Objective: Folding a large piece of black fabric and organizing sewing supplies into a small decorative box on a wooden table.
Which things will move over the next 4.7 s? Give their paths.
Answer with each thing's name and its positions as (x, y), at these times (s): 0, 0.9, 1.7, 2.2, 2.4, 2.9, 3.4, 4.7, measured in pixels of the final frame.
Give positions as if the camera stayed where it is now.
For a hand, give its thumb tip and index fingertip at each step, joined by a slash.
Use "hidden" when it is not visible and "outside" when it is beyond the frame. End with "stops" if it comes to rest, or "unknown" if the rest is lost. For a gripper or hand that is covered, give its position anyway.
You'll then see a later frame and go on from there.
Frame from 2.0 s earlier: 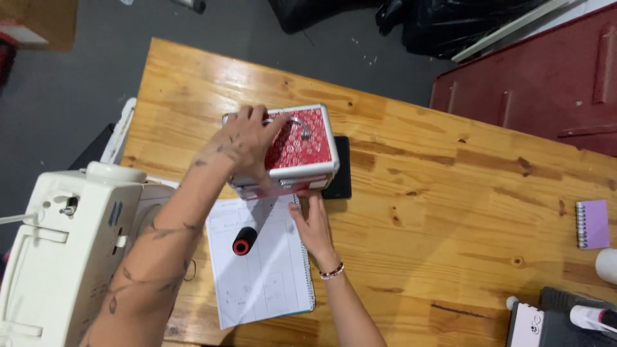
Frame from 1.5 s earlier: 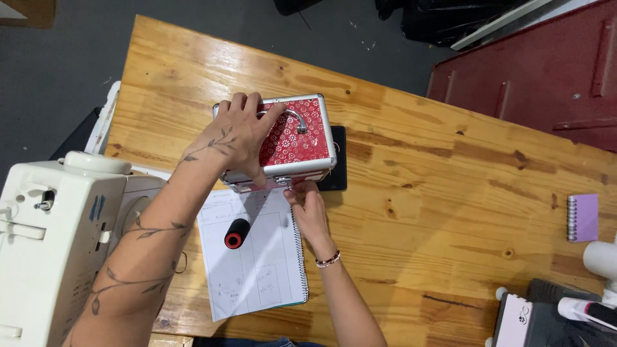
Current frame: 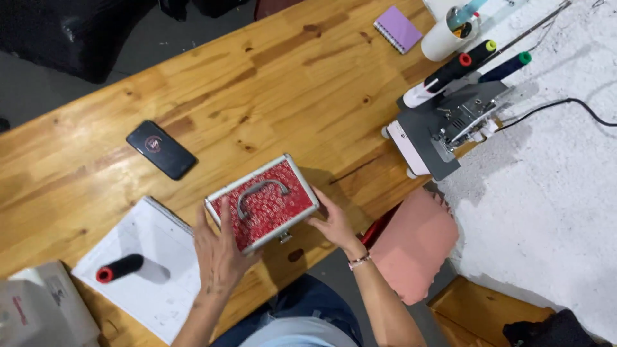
red patterned metal case: (262, 204) (258, 194) (242, 184) (242, 184) (242, 184) (242, 184) (242, 184) (253, 213)
small white box: hidden (249, 224) (242, 220) (229, 222) (178, 249) (180, 274) (186, 275) (248, 237)
bundle of measuring tapes and packets: hidden (277, 194) (261, 199) (273, 191) (278, 183) (286, 168) (259, 207) (269, 222)
left hand: (263, 252)/(225, 196) (214, 158)/(206, 138) (261, 240)/(235, 201) (246, 252)/(205, 205) (206, 275)/(150, 232) (204, 297)/(156, 256) (208, 300)/(163, 255) (200, 251)/(186, 239)
right hand: (303, 220)/(311, 184) (302, 221)/(307, 187) (276, 217)/(257, 188) (286, 192)/(277, 171) (297, 173)/(296, 152) (300, 160)/(307, 135) (277, 203)/(265, 184) (255, 202)/(257, 187)

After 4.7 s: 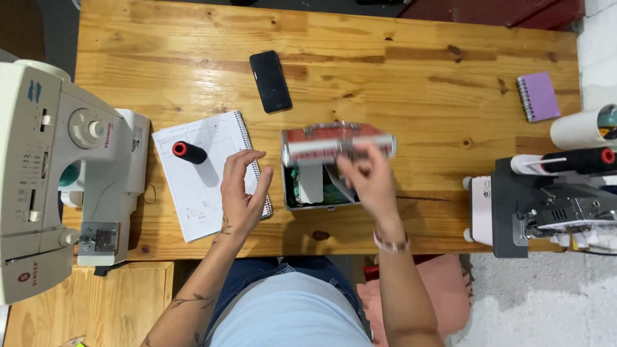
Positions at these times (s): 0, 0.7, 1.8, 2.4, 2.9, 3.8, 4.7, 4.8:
red patterned metal case: (330, 166) (331, 171) (342, 119) (238, 143) hidden hidden hidden hidden
left hand: (271, 168)/(266, 152) (331, 218)/(343, 165) (276, 193)/(269, 169) (167, 302)/(171, 295) outside outside outside outside
right hand: (336, 158)/(343, 147) (334, 224)/(339, 219) (353, 156)/(372, 131) (201, 191)/(202, 177) outside outside outside outside

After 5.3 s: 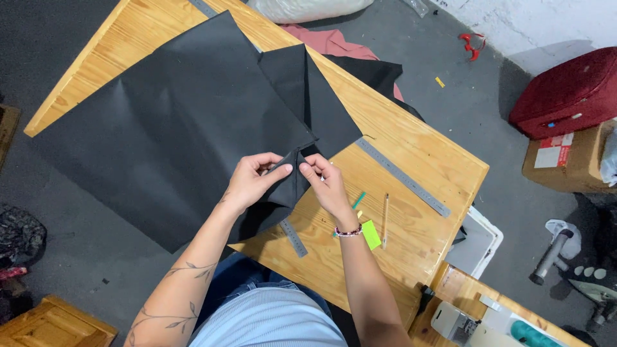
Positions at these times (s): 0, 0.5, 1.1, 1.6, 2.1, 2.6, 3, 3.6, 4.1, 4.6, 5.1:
large black fabric: (198, 133) (197, 132) (198, 132) (200, 137) (203, 138) (203, 132) (195, 124) (190, 113) (188, 115) (191, 121) (197, 125)
left hand: (292, 169)/(291, 165) (294, 159)/(294, 156) (304, 197)/(297, 180) (285, 202)/(282, 190) (279, 206)/(277, 185) (248, 203)/(258, 182) (227, 196)/(237, 175) (231, 189)/(236, 180) (228, 199)/(232, 193) (212, 197)/(212, 188) (246, 192)/(246, 183)
right hand: (300, 164)/(298, 170) (302, 167)/(299, 172) (302, 166)/(305, 166) (291, 193)/(294, 187) (289, 182)/(289, 181) (263, 194)/(269, 176) (249, 186)/(257, 165) (339, 205)/(344, 202) (227, 204)/(254, 158) (237, 187)/(239, 200) (260, 185)/(264, 193)

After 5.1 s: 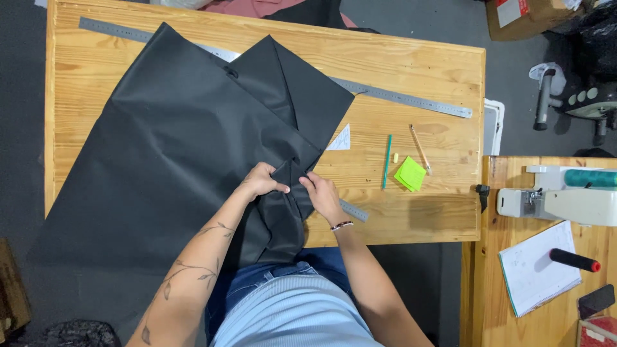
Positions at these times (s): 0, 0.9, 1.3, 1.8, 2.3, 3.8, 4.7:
large black fabric: (188, 154) (185, 155) (195, 155) (195, 159) (208, 160) outside outside
white paper triangle: (341, 140) (347, 135) (343, 147) (338, 163) hidden outside outside
left hand: (291, 191)/(284, 182) (279, 188)/(274, 182) (281, 189)/(276, 183) (280, 190)/(275, 184) (280, 206)/(274, 198) outside outside
right hand: (300, 177)/(305, 183) (341, 139)/(349, 135) (393, 151)/(402, 148) (330, 161)/(329, 158) (280, 185)/(282, 185) outside outside

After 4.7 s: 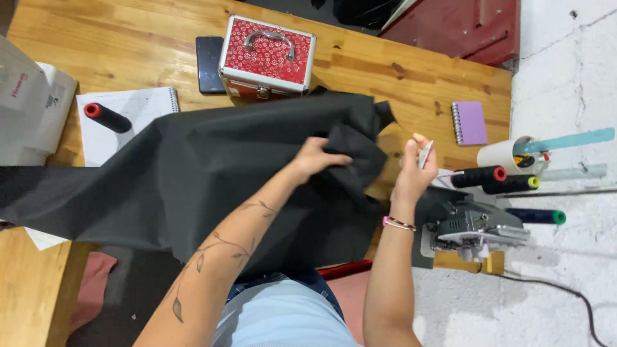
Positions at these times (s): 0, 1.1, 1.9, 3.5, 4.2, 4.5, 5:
large black fabric: (241, 178) (235, 168) (306, 227) outside outside outside outside
white paper triangle: (424, 154) (367, 182) stops
left hand: (355, 164)/(346, 154) (298, 158)/(300, 155) (270, 163)/(271, 156) outside unknown
right hand: (409, 142)/(414, 137) (343, 181)/(358, 150) (484, 283)/(470, 276) outside outside outside outside

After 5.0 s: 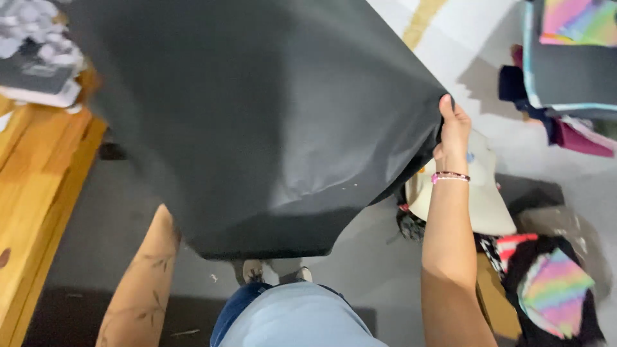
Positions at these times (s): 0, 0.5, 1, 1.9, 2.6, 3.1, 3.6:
large black fabric: (260, 125) (332, 197) (344, 193) (306, 165) (274, 183) outside hidden
left hand: (175, 166)/(205, 176) (218, 205)/(205, 187) (301, 193)/(300, 154) (322, 136)/(320, 135) (227, 207)/(228, 193) outside unknown
right hand: (446, 91)/(439, 99) (457, 136)/(457, 146) (436, 105)/(438, 107) (323, 202)/(351, 161) (310, 135)/(304, 116) (199, 189)/(195, 181) (60, 155)/(77, 163)

